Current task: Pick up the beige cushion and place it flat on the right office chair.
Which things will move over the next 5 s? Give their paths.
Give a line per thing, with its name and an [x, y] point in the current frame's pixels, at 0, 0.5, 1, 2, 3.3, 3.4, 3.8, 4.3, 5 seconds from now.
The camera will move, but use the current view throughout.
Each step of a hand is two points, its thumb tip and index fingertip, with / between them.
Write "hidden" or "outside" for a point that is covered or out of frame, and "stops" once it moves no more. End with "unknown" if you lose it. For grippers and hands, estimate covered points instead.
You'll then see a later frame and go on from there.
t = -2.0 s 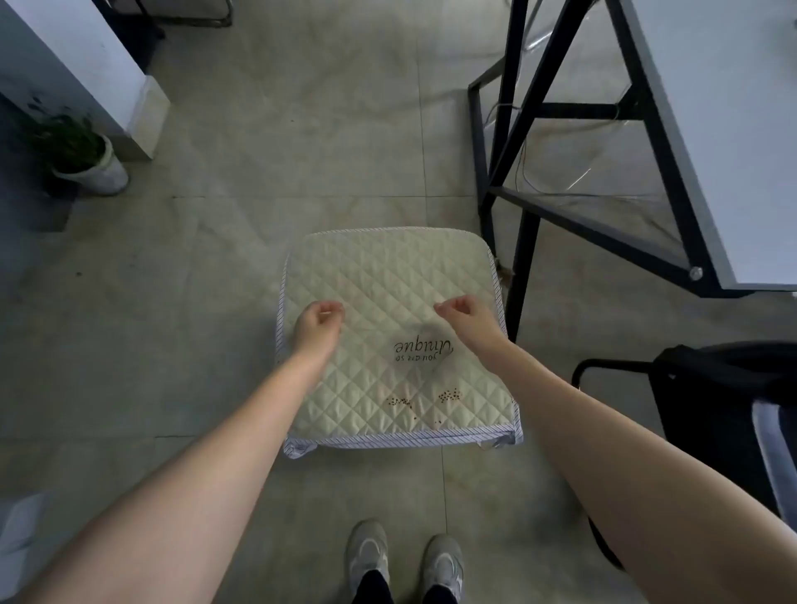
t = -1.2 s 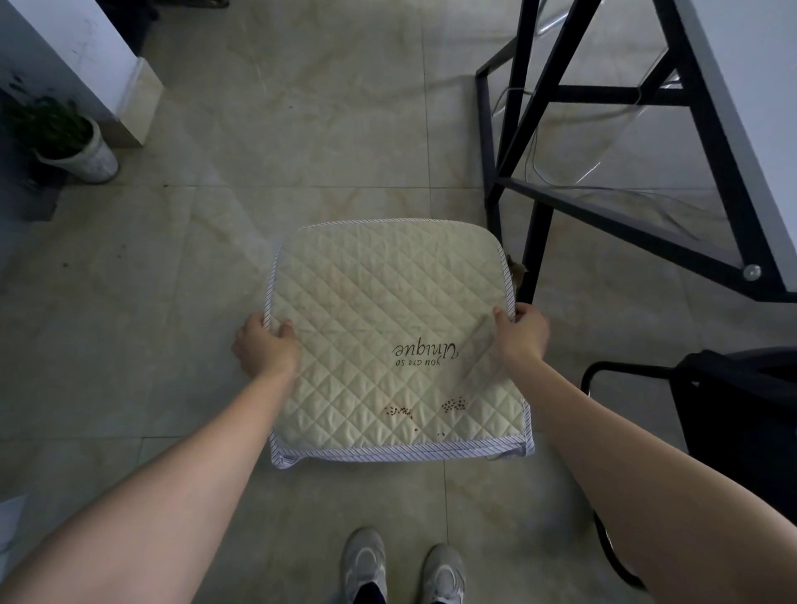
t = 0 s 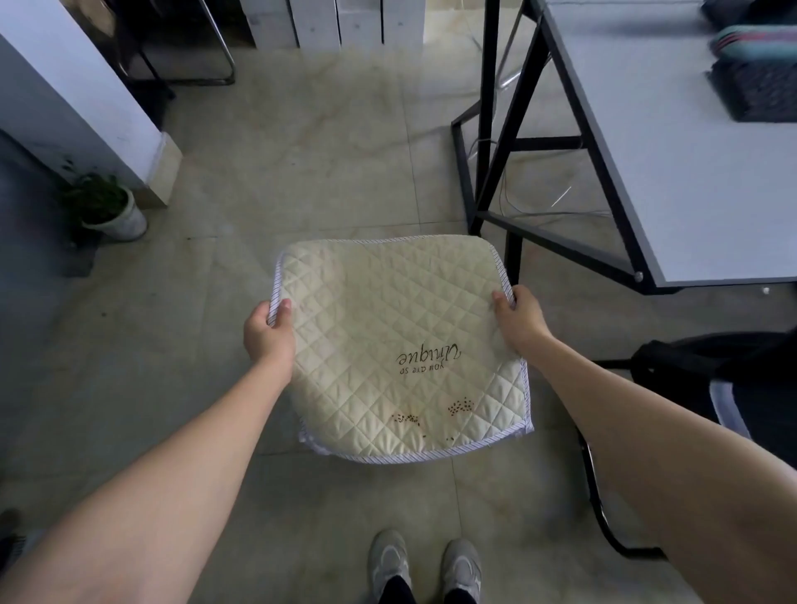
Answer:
beige quilted cushion: [397, 342] [409, 350] [565, 425] outside outside outside hidden outside outside
left hand: [285, 301]/[286, 317] [272, 286]/[272, 305] [404, 322]/[402, 340] outside outside outside outside outside outside
right hand: [496, 289]/[499, 304] [538, 292]/[541, 312] [746, 385]/[726, 397] outside unknown

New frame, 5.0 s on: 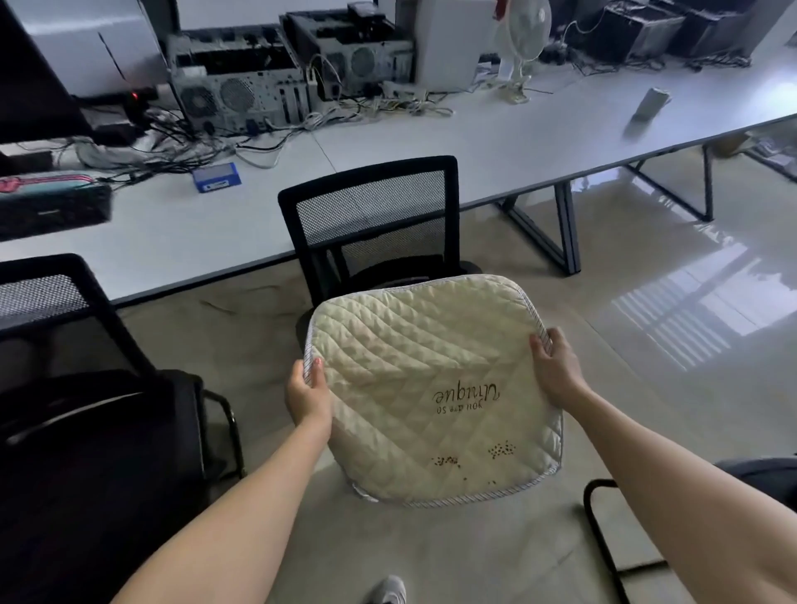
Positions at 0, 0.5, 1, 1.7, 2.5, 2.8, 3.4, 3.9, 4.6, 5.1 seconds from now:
beige quilted cushion: [432, 386] [453, 346] [460, 334] [427, 353] [417, 356] stops
left hand: [316, 356]/[321, 369] [346, 345]/[345, 356] [369, 348]/[356, 358] [361, 365]/[348, 372] [353, 374]/[345, 386] [353, 373]/[344, 386] [381, 329]/[369, 318] [362, 331]/[347, 321] [395, 356]/[379, 342] [401, 375]/[382, 369]
right hand: [531, 332]/[533, 336] [518, 295]/[518, 301] [504, 294]/[508, 304] [464, 320]/[466, 326] [454, 324]/[461, 327] [454, 323]/[462, 327] [400, 319]/[393, 309] [400, 313]/[395, 300] [412, 343]/[403, 331] [432, 356]/[427, 343]

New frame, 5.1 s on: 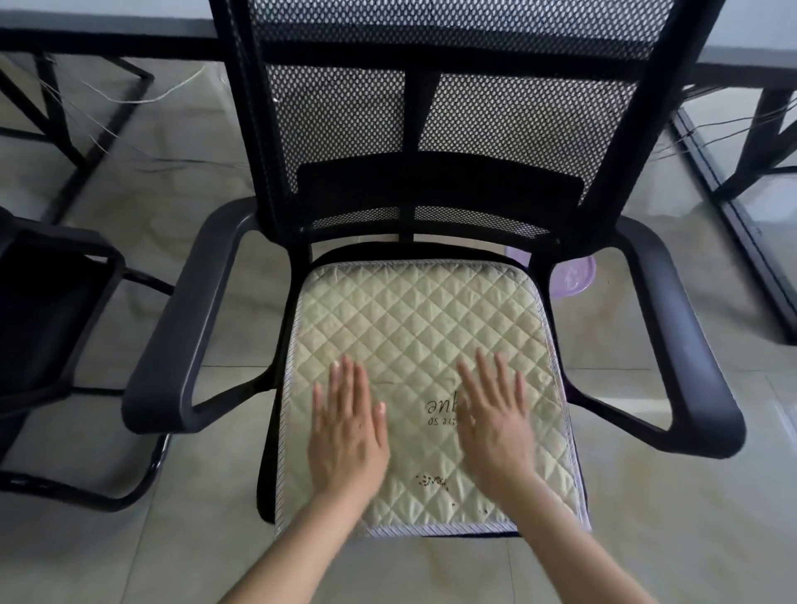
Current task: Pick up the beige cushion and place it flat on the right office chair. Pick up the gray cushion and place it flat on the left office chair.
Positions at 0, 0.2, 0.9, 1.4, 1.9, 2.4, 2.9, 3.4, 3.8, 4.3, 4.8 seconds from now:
left hand: [378, 397]/[354, 365] [402, 438]/[388, 405] [351, 408]/[339, 392] [353, 279]/[342, 303] outside unknown
right hand: [461, 389]/[466, 356] [430, 436]/[432, 407] [535, 415]/[542, 394] [581, 289]/[550, 309] outside/[267, 104] unknown

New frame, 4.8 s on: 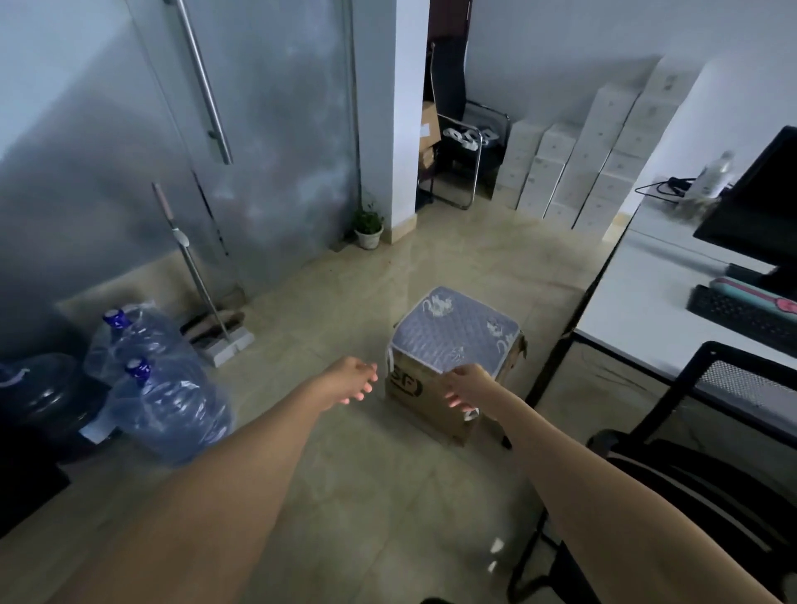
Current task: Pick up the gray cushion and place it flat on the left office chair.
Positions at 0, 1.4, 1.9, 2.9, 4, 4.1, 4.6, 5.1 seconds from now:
gray-blue quilted cushion: [455, 334] [455, 334] [455, 334] [453, 330] [460, 298] [464, 299] [504, 323] [573, 437]
left hand: [375, 363]/[377, 380] [426, 285]/[422, 291] [421, 303]/[418, 303] [424, 296]/[422, 301] [428, 254]/[424, 261] [432, 252]/[429, 260] [473, 263]/[468, 274] [527, 342]/[521, 355]
right hand: [448, 376]/[442, 390] [482, 305]/[478, 313] [492, 330]/[490, 341] [499, 331]/[498, 337] [522, 301]/[517, 308] [528, 302]/[523, 310] [586, 341]/[577, 348] [707, 492]/[689, 509]

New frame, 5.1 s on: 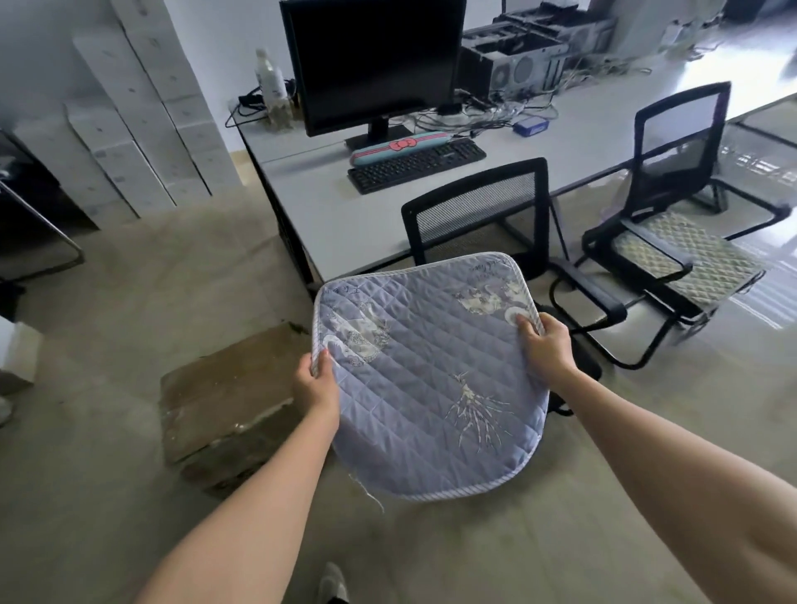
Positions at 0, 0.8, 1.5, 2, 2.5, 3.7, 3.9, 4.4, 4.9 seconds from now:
gray-blue quilted cushion: [432, 374] [581, 357] [590, 318] [574, 338] [532, 351] [513, 355] stops
left hand: [321, 348]/[329, 362] [477, 335]/[479, 344] [510, 315]/[516, 324] [508, 344]/[501, 357] [477, 359]/[467, 369] [473, 334]/[459, 331] [480, 318]/[467, 311] [456, 332]/[438, 327] [505, 351]/[490, 345]
right hand: [519, 312]/[520, 330] [665, 296]/[662, 313] [640, 264]/[641, 279] [603, 284]/[607, 297] [558, 305]/[561, 314] [508, 308]/[501, 303] [485, 315]/[473, 310] [497, 304]/[487, 296] [511, 348]/[501, 340]

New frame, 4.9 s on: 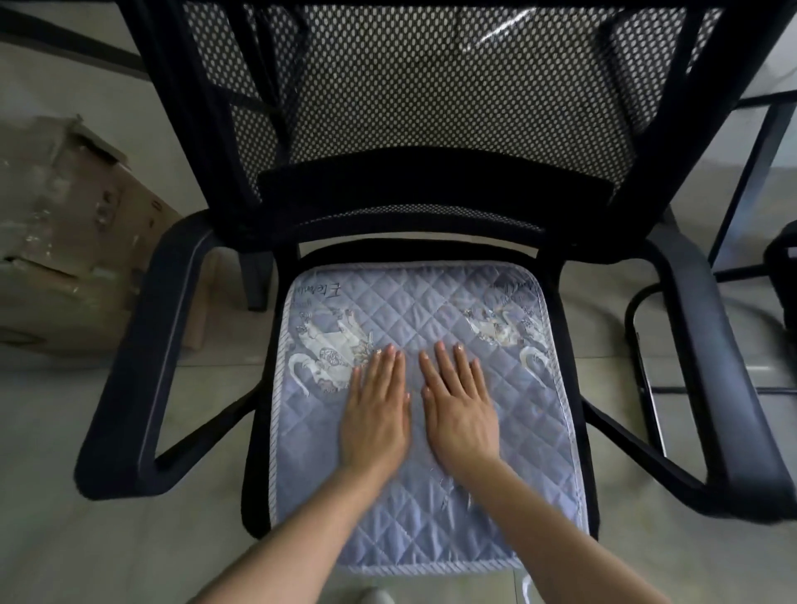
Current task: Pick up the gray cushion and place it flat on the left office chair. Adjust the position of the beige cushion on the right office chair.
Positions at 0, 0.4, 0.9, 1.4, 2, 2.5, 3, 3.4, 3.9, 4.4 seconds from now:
left hand: [406, 388]/[394, 353] [328, 396]/[307, 359] [407, 478]/[389, 433] [344, 470]/[321, 442] [375, 450]/[377, 432] outside unknown
right hand: [427, 386]/[428, 355] [493, 377]/[499, 339] [455, 475]/[457, 437] [535, 470]/[551, 423] [600, 451]/[577, 463] outside unknown

